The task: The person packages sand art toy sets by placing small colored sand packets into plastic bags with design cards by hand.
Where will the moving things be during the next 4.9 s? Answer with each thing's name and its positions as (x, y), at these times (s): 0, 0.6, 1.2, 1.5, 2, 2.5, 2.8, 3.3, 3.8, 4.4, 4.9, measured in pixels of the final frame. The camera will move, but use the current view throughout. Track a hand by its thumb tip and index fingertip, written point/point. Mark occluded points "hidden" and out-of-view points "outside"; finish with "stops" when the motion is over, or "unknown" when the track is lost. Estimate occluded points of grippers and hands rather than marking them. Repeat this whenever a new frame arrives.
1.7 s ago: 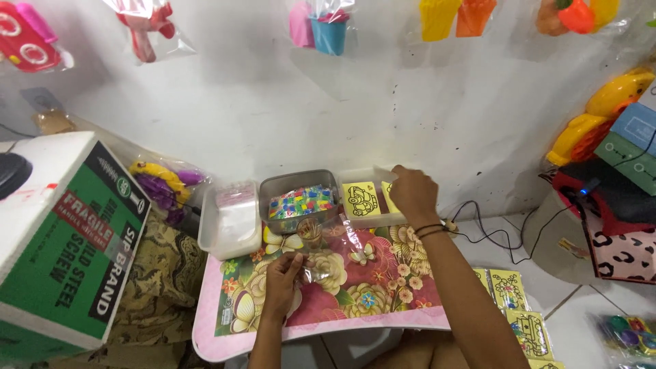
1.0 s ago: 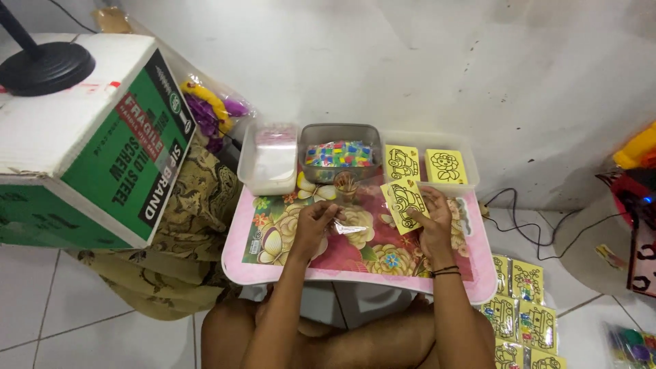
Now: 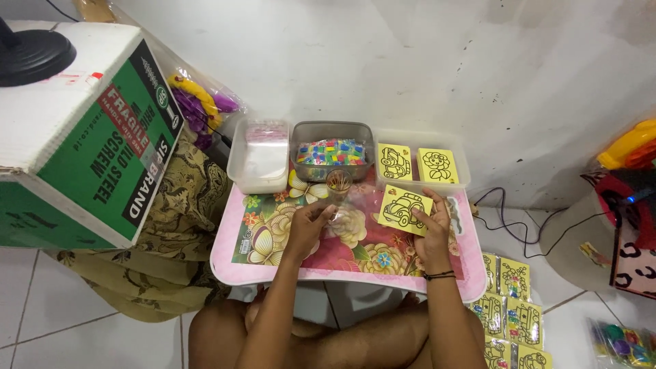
yellow car design card: (404, 210) (399, 218) (398, 222) (408, 216) (412, 211) (407, 213) (408, 211) (406, 215) (397, 219) (378, 219) (361, 219)
clear plastic bag: (354, 210) (359, 213) (359, 218) (357, 219) (358, 212) (356, 214) (356, 213) (355, 216) (358, 221) (368, 220) (371, 221)
left hand: (332, 208)/(336, 210) (344, 218)/(350, 215) (345, 223)/(349, 219) (342, 218)/(343, 215) (339, 213)/(337, 211) (338, 212)/(339, 210) (336, 212)/(338, 209) (339, 214)/(339, 212) (346, 223)/(347, 216) (345, 223)/(348, 217) (340, 220)/(339, 214)
right hand: (416, 210)/(428, 191) (414, 208)/(417, 192) (402, 216)/(413, 193) (421, 208)/(429, 195) (430, 207)/(436, 197) (423, 207)/(431, 195) (424, 207)/(432, 196) (424, 207)/(429, 195) (401, 215)/(416, 194) (399, 214)/(400, 204) (392, 217)/(389, 211)

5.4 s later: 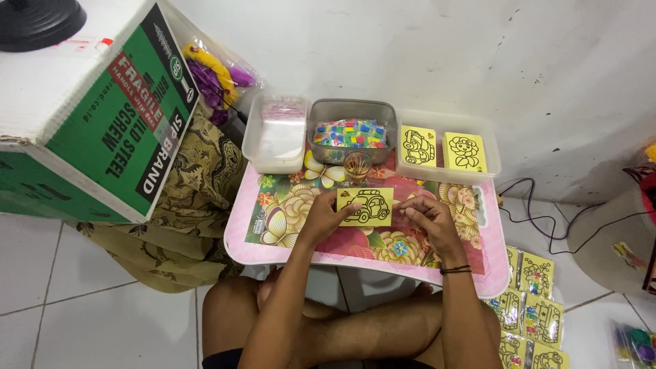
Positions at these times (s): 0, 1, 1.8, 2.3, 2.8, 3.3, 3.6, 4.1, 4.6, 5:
yellow car design card: (365, 207) (355, 201) (318, 183) (325, 182) (348, 193) (355, 200) (352, 198) (361, 205) (365, 214) (372, 220)
clear plastic bag: (392, 210) (406, 198) (353, 154) (362, 158) (393, 178) (393, 194) (396, 195) (400, 205) (405, 208) (415, 218)
strip of colored sand packets: hidden hidden hidden (347, 129) (412, 176) (401, 198) (405, 198) (387, 201) (377, 203) (377, 206)
left hand: (357, 207)/(357, 201) (352, 194)/(348, 194) (310, 183)/(310, 176) (315, 184)/(316, 177) (339, 188)/(338, 185) (350, 195)/(347, 191) (348, 192)/(346, 189) (359, 203)/(355, 197) (360, 211)/(359, 204) (365, 215)/(362, 216)
right hand: (407, 210)/(402, 207) (435, 196)/(427, 203) (355, 134)/(349, 128) (357, 132)/(355, 125) (421, 171)/(424, 168) (408, 194)/(412, 190) (419, 192)/(421, 187) (395, 203)/(402, 195) (388, 206)/(400, 190) (384, 212)/(391, 211)

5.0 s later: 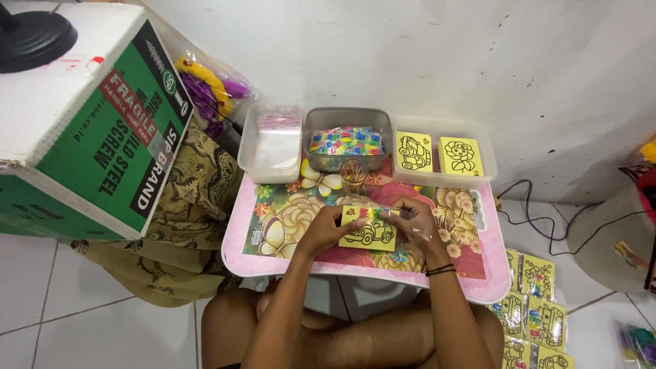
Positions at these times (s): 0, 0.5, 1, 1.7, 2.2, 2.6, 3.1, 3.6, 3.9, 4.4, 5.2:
strip of colored sand packets: (373, 214) (366, 218) (368, 219) (364, 218) (361, 219) (361, 219) (363, 219) (362, 218) stops
left hand: (361, 225)/(358, 226) (359, 224)/(352, 235) (361, 224)/(351, 236) (359, 223)/(346, 238) (357, 223)/(344, 239) (359, 224)/(340, 239) (368, 226)/(345, 237) (365, 226)/(343, 237) (365, 224)/(345, 238) (362, 222)/(346, 235) (360, 221)/(353, 232)
right hand: (380, 221)/(387, 220) (380, 221)/(380, 217) (379, 224)/(381, 218) (374, 222)/(379, 218) (372, 223)/(378, 223) (374, 216)/(374, 217) stops

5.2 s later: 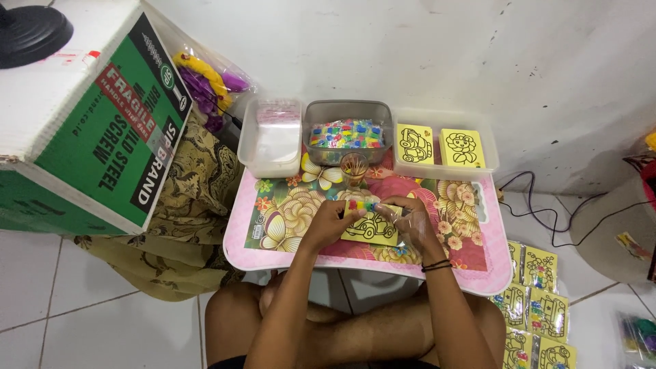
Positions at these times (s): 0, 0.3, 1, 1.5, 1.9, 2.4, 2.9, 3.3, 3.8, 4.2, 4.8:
yellow car design card: (370, 223) (370, 224) (357, 204) (332, 185) (336, 187) (337, 187) (337, 187) (347, 193) (352, 196) (357, 201) (358, 202)
clear plastic bag: (408, 221) (408, 221) (394, 192) (360, 175) (361, 172) (361, 168) (364, 170) (386, 176) (387, 174) (392, 186) (393, 185)
strip of colored sand packets: (363, 206) (362, 206) (341, 190) (312, 179) (315, 180) (316, 180) (317, 179) (327, 184) (335, 184) (343, 186) (344, 187)
left hand: (360, 213)/(354, 225) (358, 211)/(351, 224) (341, 195)/(346, 199) (317, 183)/(325, 182) (318, 184)/(324, 183) (318, 185)/(325, 182) (319, 185)/(325, 183) (329, 189)/(333, 189) (337, 189)/(340, 193) (343, 191)/(345, 197) (344, 192)/(347, 199)
right hand: (376, 209)/(375, 207) (381, 206)/(380, 208) (409, 192)/(405, 181) (376, 178)/(362, 164) (372, 179)/(372, 175) (370, 177)/(375, 177) (373, 174)/(376, 174) (412, 179)/(412, 175) (416, 199)/(418, 196) (418, 199)/(419, 199) (419, 194)/(423, 195)

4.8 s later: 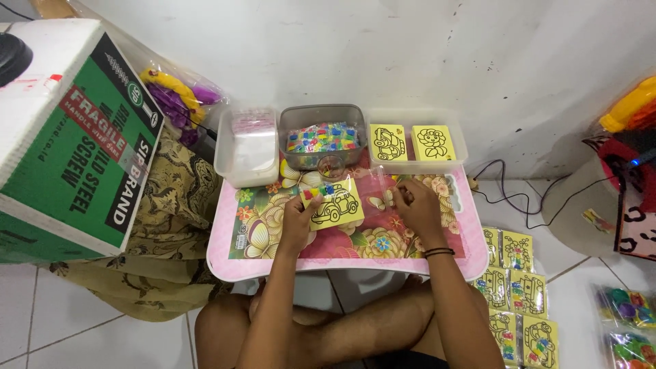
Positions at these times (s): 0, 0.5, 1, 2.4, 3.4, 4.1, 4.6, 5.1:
clear plastic bag: (367, 184) (379, 185) (377, 187) (371, 188) (368, 192) (368, 203) (371, 210) (371, 211)
wooden toothpick: (400, 191) (416, 186) (414, 186) (408, 187) (403, 188) (370, 196) (369, 203) (368, 204)
left hand: (319, 196)/(323, 202) (319, 197)/(324, 200) (321, 197)/(324, 200) (322, 197)/(326, 201) (322, 197)/(325, 202) (325, 202)/(326, 212) (324, 202)/(325, 213) (331, 208)/(327, 209)
right hand: (392, 191)/(396, 192) (407, 188)/(415, 177) (406, 187)/(405, 183) (402, 189)/(407, 189) (401, 191)/(399, 188) (377, 212)/(378, 204) (346, 211)/(348, 204) (348, 213)/(350, 206)

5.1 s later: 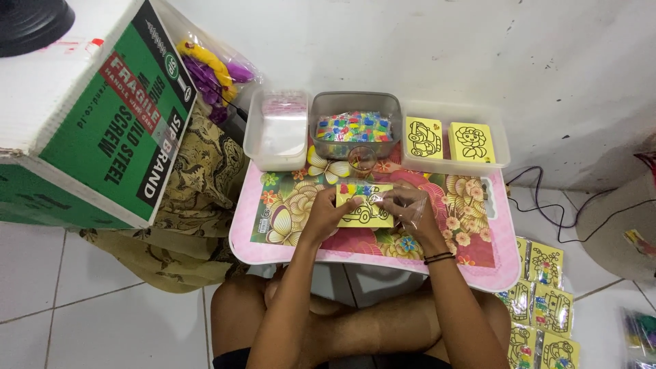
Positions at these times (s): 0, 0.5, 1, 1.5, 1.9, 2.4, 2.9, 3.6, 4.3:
yellow car design card: (365, 205) (363, 204) (364, 205) (366, 195) (385, 209) (385, 210) (373, 193) (374, 186) (373, 187)
clear plastic bag: (402, 208) (393, 202) (389, 202) (388, 190) (388, 198) (387, 197) (374, 184) stops
strip of colored sand packets: (356, 190) (352, 189) (354, 190) (352, 184) (372, 214) (373, 215) (366, 203) (366, 196) (371, 195)
left hand: (362, 200)/(357, 202) (359, 199)/(354, 199) (359, 200)/(355, 199) (353, 192)/(355, 200) (356, 192)/(363, 189) (362, 213)/(367, 203) (360, 198)/(359, 195) (357, 198)/(356, 186) (359, 200)/(356, 186)
right hand: (378, 207)/(381, 200) (379, 203)/(381, 196) (385, 200)/(377, 199) (392, 197)/(422, 167) (403, 186)/(429, 163) (402, 185)/(424, 163) (392, 198)/(405, 164) (394, 195)/(406, 165) (394, 197)/(405, 172)

